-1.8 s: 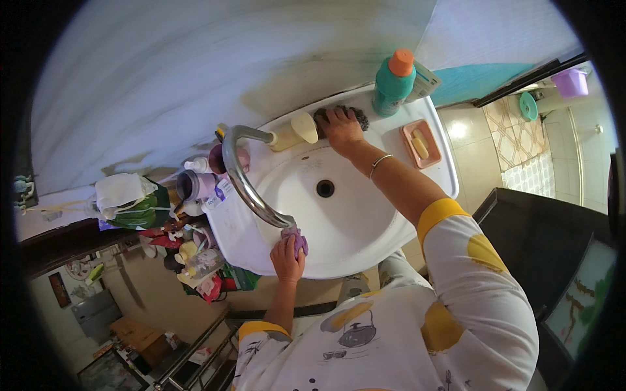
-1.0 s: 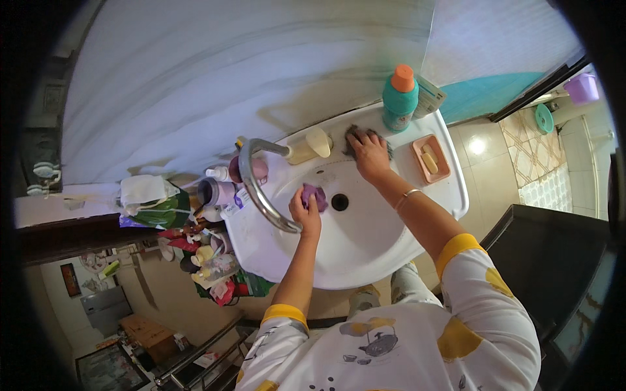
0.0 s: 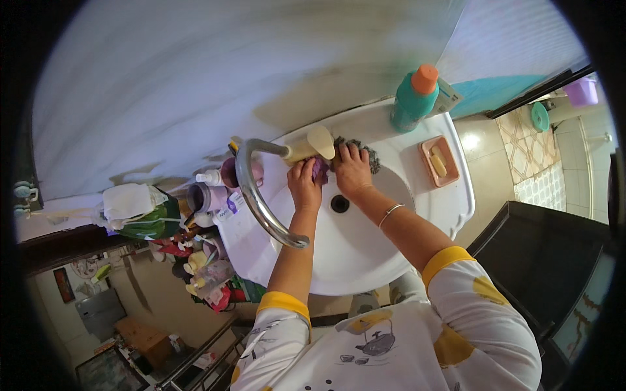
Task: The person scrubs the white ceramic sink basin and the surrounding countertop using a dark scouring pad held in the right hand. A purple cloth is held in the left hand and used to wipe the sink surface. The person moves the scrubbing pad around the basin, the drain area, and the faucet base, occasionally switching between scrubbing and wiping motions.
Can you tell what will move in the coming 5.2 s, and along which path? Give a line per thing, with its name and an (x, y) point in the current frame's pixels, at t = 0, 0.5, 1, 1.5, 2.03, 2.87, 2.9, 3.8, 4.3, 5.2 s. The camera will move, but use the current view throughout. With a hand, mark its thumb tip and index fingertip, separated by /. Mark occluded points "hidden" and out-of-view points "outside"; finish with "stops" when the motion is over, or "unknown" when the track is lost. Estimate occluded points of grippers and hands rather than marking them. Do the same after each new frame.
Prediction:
dark gray scouring pad: (355, 156) (353, 160) (358, 155) (367, 134) (355, 142) (388, 162) (382, 153) (390, 158) (390, 154) (402, 170)
left hand: (320, 174)/(313, 159) (316, 176)/(309, 160) (309, 179)/(300, 165) (312, 179)/(302, 163) (311, 181)/(302, 164) stops
right hand: (344, 168)/(337, 152) (339, 170)/(331, 153) (345, 163)/(340, 148) (354, 143)/(354, 125) (347, 145)/(350, 125) (377, 166)/(381, 142) (372, 159)/(375, 136) (377, 163)/(382, 140) (377, 160)/(381, 138) (387, 176)/(393, 155)

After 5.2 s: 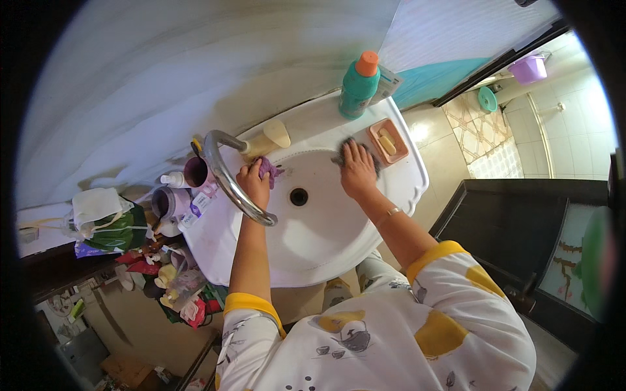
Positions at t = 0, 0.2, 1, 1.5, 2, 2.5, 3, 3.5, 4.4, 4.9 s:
dark gray scouring pad: (356, 157) (362, 165) (347, 153) (347, 153) (328, 147) (312, 155) (332, 148) (379, 195) (332, 132) (399, 189)
purple cloth: (267, 171) (264, 174) (261, 175) (263, 174) (262, 173) (262, 173) (264, 208) (274, 245) stops
left hand: (266, 175)/(259, 161) (264, 180)/(255, 166) (262, 179)/(254, 165) (262, 179)/(255, 166) (263, 179)/(256, 165) (263, 178)/(256, 165) (267, 215)/(262, 202) (284, 258)/(280, 246) (288, 257)/(283, 245) (289, 254)/(284, 243)
right hand: (343, 164)/(346, 144) (347, 171)/(350, 150) (338, 164)/(326, 146) (337, 163)/(325, 146) (325, 159)/(313, 144) (308, 163)/(297, 148) (323, 157)/(314, 138) (369, 201)/(372, 178) (324, 138)/(328, 118) (386, 194)/(398, 174)

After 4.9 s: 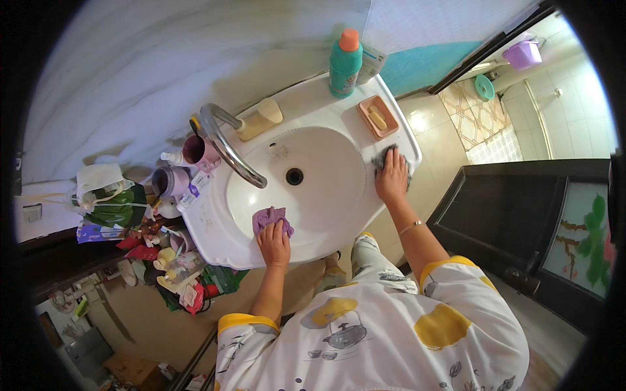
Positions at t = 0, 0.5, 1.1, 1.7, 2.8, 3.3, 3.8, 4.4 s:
dark gray scouring pad: (392, 165) (403, 146) (383, 168) (338, 122) (315, 125) (295, 132) (307, 129) (258, 150)
purple cloth: (272, 222) (272, 222) (272, 222) (272, 222) (242, 181) (240, 186) (241, 185) (240, 210)
left hand: (286, 234)/(280, 222) (284, 233)/(279, 221) (287, 233)/(282, 221) (280, 230)/(275, 218) (245, 186)/(239, 174) (245, 190)/(236, 179) (248, 191)/(239, 179) (243, 216)/(232, 209)
right hand: (379, 171)/(390, 150) (391, 150)/(397, 132) (373, 176)/(373, 155) (334, 134)/(326, 117) (307, 136)/(296, 122) (291, 142)/(287, 130) (300, 138)/(295, 121) (255, 163)/(243, 154)

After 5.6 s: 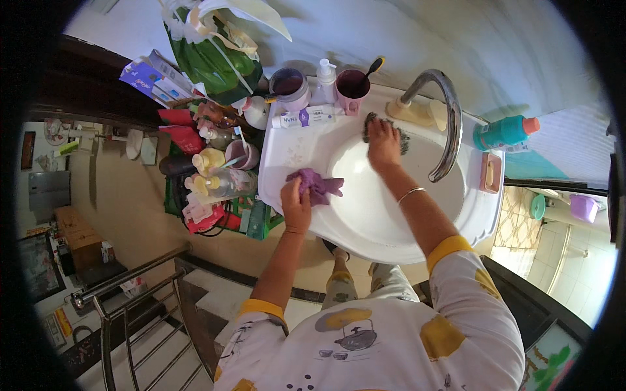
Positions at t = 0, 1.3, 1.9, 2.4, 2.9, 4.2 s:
dark gray scouring pad: (385, 133) (342, 160) (329, 162) (336, 200) (334, 190) (340, 178)
right hand: (367, 143)/(363, 127) (336, 166)/(329, 150) (322, 172)/(313, 154) (341, 213)/(330, 193) (337, 199)/(334, 186) (340, 187)/(344, 171)

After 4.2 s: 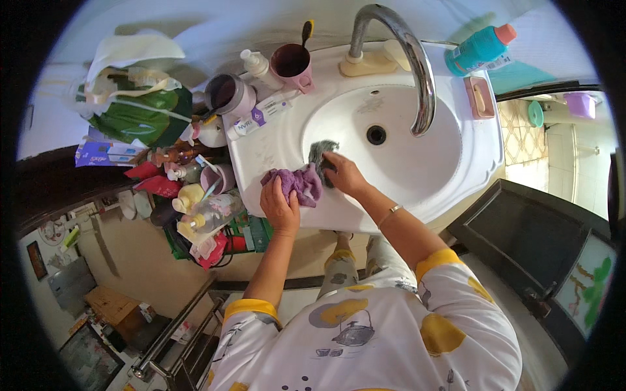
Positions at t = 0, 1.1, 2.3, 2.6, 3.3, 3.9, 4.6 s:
dark gray scouring pad: (324, 159) (383, 99) (383, 124) (410, 128) (362, 168) (423, 116) (421, 180)
purple cloth: (296, 184) (329, 171) (358, 184) (355, 182) (341, 163) (343, 175) (345, 177)
left hand: (294, 190)/(279, 176) (336, 185)/(334, 165) (362, 196)/(360, 180) (356, 192)/(356, 176) (343, 169)/(345, 163) (338, 186)/(341, 170) (340, 186)/(345, 172)
right hand: (327, 169)/(325, 151) (381, 100)/(378, 99) (390, 143)/(380, 128) (410, 147)/(401, 130) (378, 177)/(369, 160) (432, 134)/(421, 123) (426, 196)/(422, 178)

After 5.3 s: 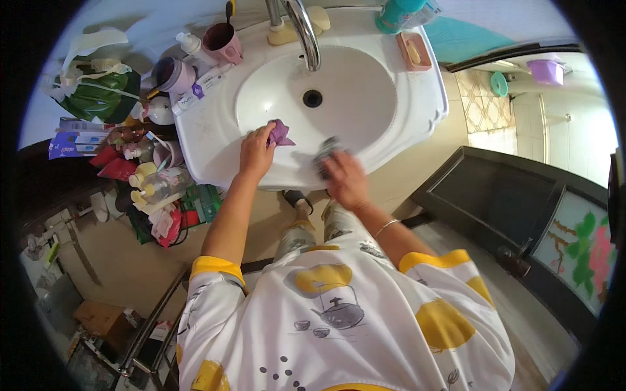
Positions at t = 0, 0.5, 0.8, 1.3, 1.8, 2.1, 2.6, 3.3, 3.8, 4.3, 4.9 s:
dark gray scouring pad: (331, 158) (269, 157) (346, 159) (241, 147) (257, 117) (284, 155) (309, 153) (339, 90) (275, 140) (306, 83) (307, 138)
purple cloth: (278, 134) (254, 126) (245, 127) (222, 118) (224, 144) (245, 126) (254, 133) (248, 147) (237, 155) (239, 152) (243, 148)
left hand: (274, 144)/(274, 125) (252, 137)/(245, 118) (244, 138)/(235, 120) (222, 129)/(210, 112) (225, 155)/(209, 144) (247, 136)/(241, 121) (264, 147)/(265, 130) (258, 159)/(251, 141) (241, 160)/(228, 150) (245, 159)/(230, 149) (253, 155)/(240, 142)
right hand: (335, 179)/(333, 156) (276, 181)/(269, 159) (344, 181)/(332, 159) (244, 171)/(231, 154) (250, 130)/(260, 115) (294, 164)/(290, 152) (321, 166)/(315, 157) (329, 105)/(334, 87) (276, 157)/(268, 137) (290, 77)/(303, 77) (315, 150)/(308, 139)

